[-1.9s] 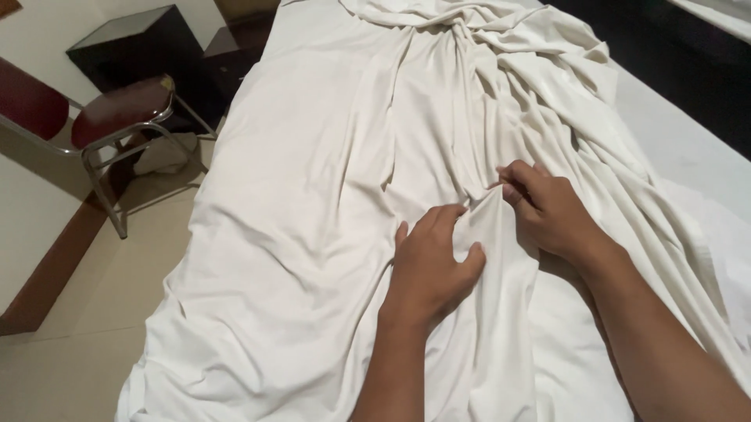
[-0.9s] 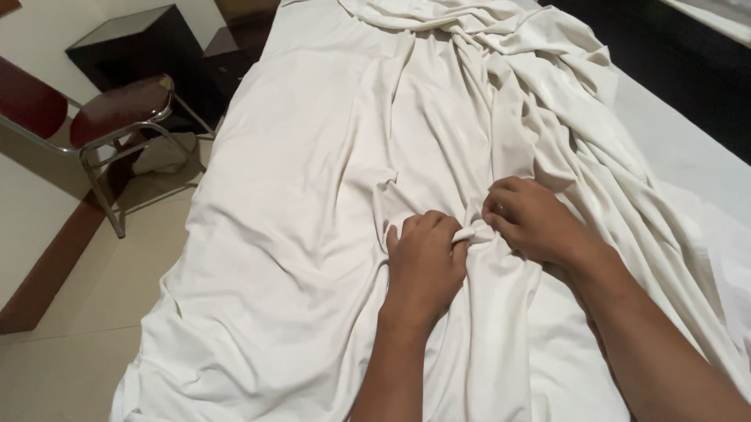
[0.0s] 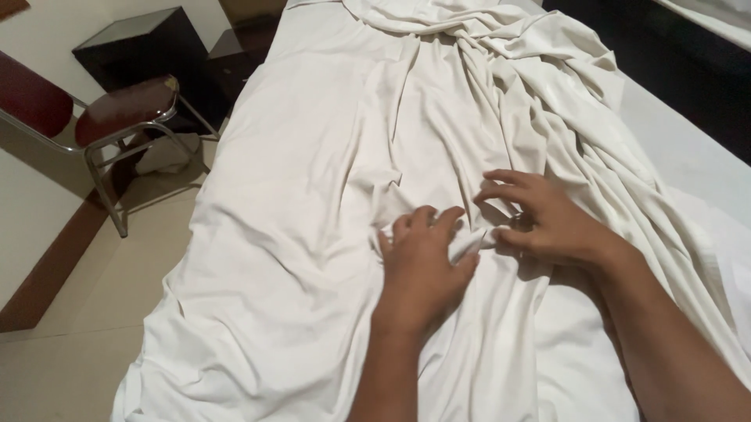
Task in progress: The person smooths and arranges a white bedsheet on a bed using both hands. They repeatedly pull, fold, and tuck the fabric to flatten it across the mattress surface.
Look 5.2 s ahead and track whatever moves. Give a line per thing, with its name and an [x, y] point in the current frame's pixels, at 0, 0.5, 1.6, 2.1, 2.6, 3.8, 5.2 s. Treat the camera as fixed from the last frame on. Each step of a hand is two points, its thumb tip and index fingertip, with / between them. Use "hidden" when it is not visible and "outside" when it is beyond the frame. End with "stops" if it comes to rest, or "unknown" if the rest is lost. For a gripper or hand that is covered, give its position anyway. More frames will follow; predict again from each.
wrinkled white bedsheet: [419, 176] [412, 175] [419, 180] [402, 168] [404, 166] [396, 180] [428, 271]
left hand: [473, 252]/[462, 214] [437, 232]/[434, 240] [481, 251]/[469, 240] [455, 284]/[429, 234] [454, 277]/[429, 228] [445, 266]/[427, 223] outside
right hand: [503, 234]/[483, 202] [479, 202]/[483, 209] [495, 232]/[497, 188] [459, 266]/[455, 218] [459, 257]/[457, 210] [449, 249]/[457, 201] outside/[711, 348]

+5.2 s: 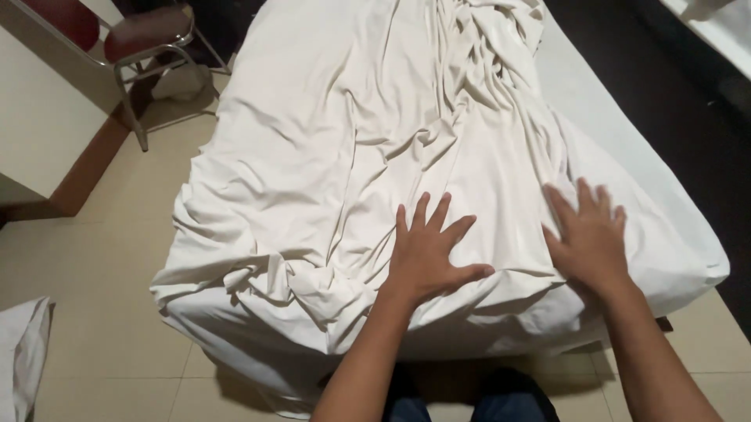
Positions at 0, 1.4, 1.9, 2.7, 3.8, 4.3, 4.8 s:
wrinkled white bedsheet: [381, 123] [397, 124] [389, 129] [415, 124] [396, 122] [385, 131] [388, 89]
left hand: [493, 279]/[471, 220] [525, 270]/[517, 267] [579, 257]/[575, 223] [667, 212]/[680, 206] [426, 265]/[407, 224] [422, 268]/[410, 226] [415, 256]/[402, 217]
right hand: [542, 230]/[554, 187] [622, 191]/[595, 208] [626, 229]/[674, 204] [725, 245]/[722, 247] [504, 259]/[512, 214] [508, 252]/[509, 216] [515, 222]/[517, 186]

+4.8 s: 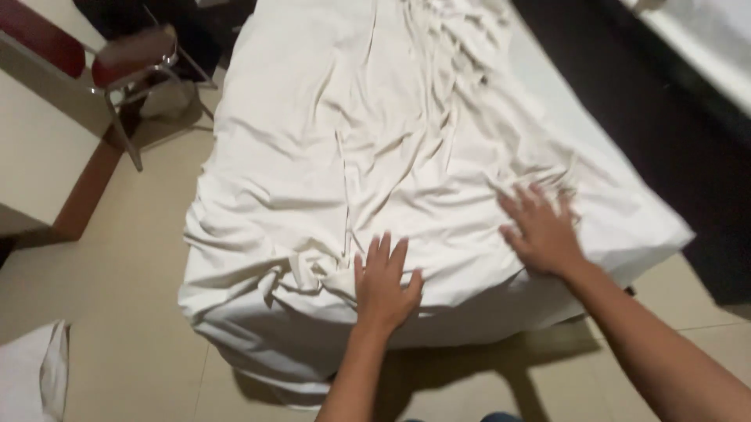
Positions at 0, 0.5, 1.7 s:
left hand: [417, 278]/[402, 244] [437, 346]/[398, 272] outside
right hand: [502, 238]/[501, 205] [575, 294]/[568, 226] outside

